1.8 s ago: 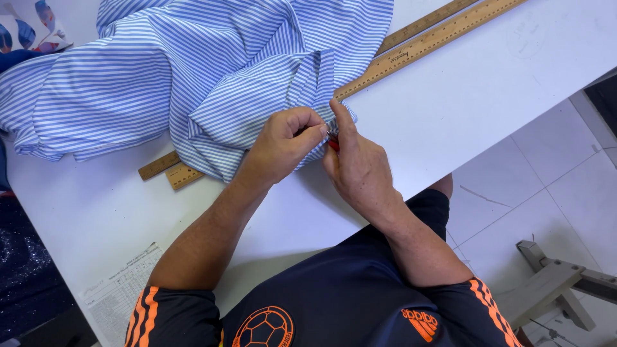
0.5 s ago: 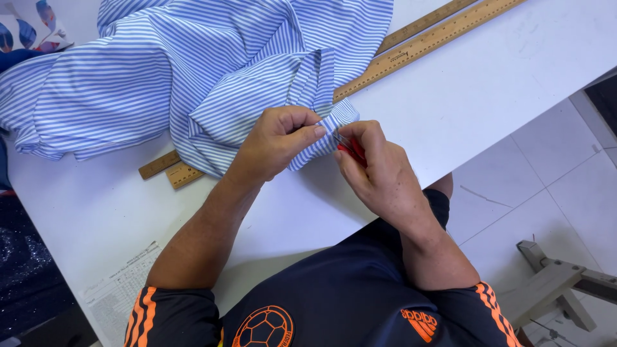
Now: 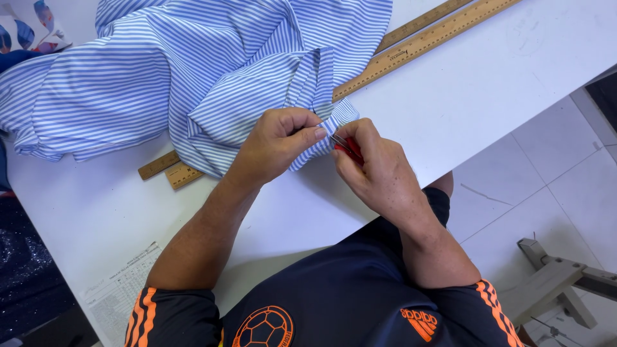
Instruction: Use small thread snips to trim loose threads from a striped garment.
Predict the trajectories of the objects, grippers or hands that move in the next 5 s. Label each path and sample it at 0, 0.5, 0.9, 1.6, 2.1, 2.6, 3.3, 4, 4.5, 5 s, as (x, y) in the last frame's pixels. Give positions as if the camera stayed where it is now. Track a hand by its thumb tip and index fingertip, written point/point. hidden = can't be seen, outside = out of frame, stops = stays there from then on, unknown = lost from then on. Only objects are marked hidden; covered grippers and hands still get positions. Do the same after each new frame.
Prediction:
red thread snips: (350, 148) (349, 148) (350, 149) (353, 148) (353, 148) (350, 150) (348, 148) (355, 159) (364, 149) (355, 152)
right hand: (338, 152)/(342, 141) (339, 152)/(341, 140) (340, 149)/(343, 138) (343, 149)/(343, 138) (343, 149)/(343, 140) (341, 150)/(341, 140) (338, 149)/(341, 134) (347, 139)/(359, 115) (350, 151)/(353, 131) (345, 156)/(346, 143)

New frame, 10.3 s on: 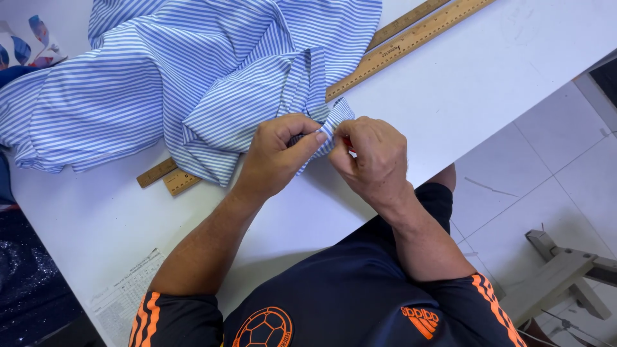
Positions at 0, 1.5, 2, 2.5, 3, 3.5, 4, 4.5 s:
red thread snips: (349, 147) (347, 147) (346, 147) (344, 146) (370, 133) (359, 131) (353, 147) hidden
left hand: (318, 133)/(326, 138) (313, 129)/(324, 133) (316, 130)/(326, 133) (317, 133)/(323, 139) (313, 133)/(322, 137) (306, 128)/(312, 127) (312, 126)/(293, 126) (317, 126)/(329, 144)
right hand: (345, 130)/(337, 136) (339, 146)/(340, 130) (338, 147)/(338, 129) (336, 147)/(337, 130) (352, 131)/(348, 113) (341, 125)/(336, 122) (341, 128)/(341, 137) (341, 138)/(346, 146)

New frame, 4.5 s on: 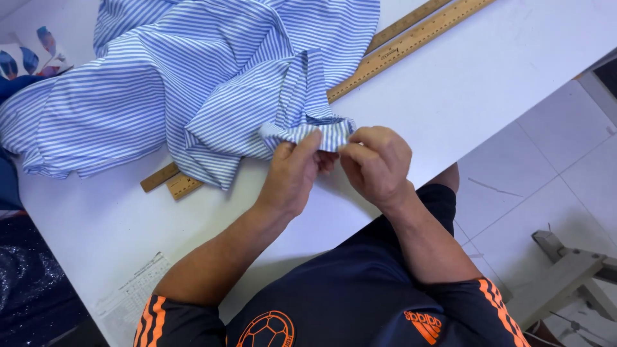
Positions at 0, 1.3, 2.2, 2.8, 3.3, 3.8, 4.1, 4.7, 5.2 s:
red thread snips: hidden (355, 150) (362, 136) (365, 144) (364, 150) (366, 150) (361, 149) (348, 141) (347, 138)
left hand: (316, 129)/(328, 147) (321, 141)/(327, 151) (321, 139)/(321, 155) (319, 132)/(323, 148) stops
right hand: (339, 140)/(345, 149) (340, 134)/(340, 137) (355, 124)/(348, 133) (346, 130)/(342, 129) (354, 151)/(355, 133) (357, 149)/(348, 124) (346, 150)/(344, 120) (339, 144)/(338, 124) (339, 140)/(338, 126)

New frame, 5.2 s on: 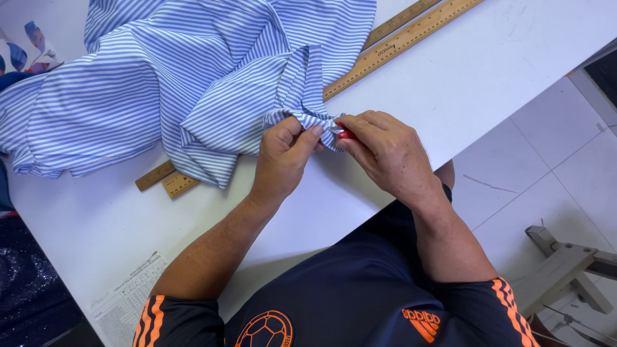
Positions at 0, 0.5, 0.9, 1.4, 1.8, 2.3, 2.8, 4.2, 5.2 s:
red thread snips: (346, 134) (371, 129) (377, 117) (370, 114) (367, 96) (371, 136) (371, 124) (356, 148) (349, 147)
left hand: (316, 125)/(320, 142) (321, 133)/(322, 149) (318, 136)/(314, 149) (303, 146)/(302, 155) (302, 144)/(300, 155) (322, 130)/(326, 135) (321, 131)/(324, 132) (323, 132)/(325, 128) (323, 134)/(328, 126)
right hand: (338, 136)/(337, 122) (346, 135)/(346, 123) (356, 118)/(351, 124) (347, 114)/(342, 116) (345, 96)/(339, 93) (344, 130)/(339, 121) (354, 127)/(356, 104) (342, 149)/(345, 138) (335, 149)/(338, 139)

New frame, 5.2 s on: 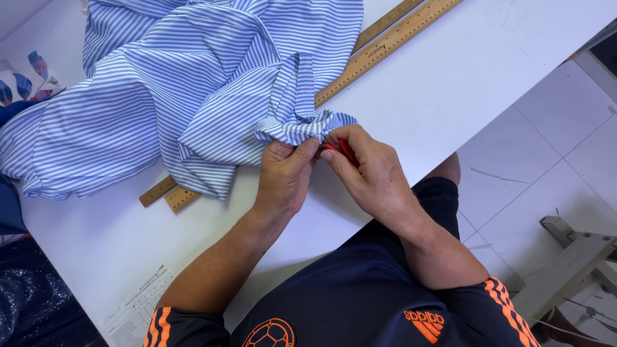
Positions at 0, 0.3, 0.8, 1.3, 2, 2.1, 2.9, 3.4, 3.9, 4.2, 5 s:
red thread snips: (340, 148) (344, 146) (364, 139) (353, 147) (343, 151) (342, 150) (345, 147) (341, 142) (349, 143) (361, 135) (365, 131)
right hand: (327, 152)/(329, 141) (329, 151)/(335, 136) (347, 142)/(352, 125) (336, 151)/(343, 136) (327, 153)/(336, 142) (327, 153)/(335, 142) (331, 149)/(338, 139) (338, 133)/(333, 138) (347, 125)/(340, 130) (352, 125)/(342, 125) (348, 132)/(343, 131)

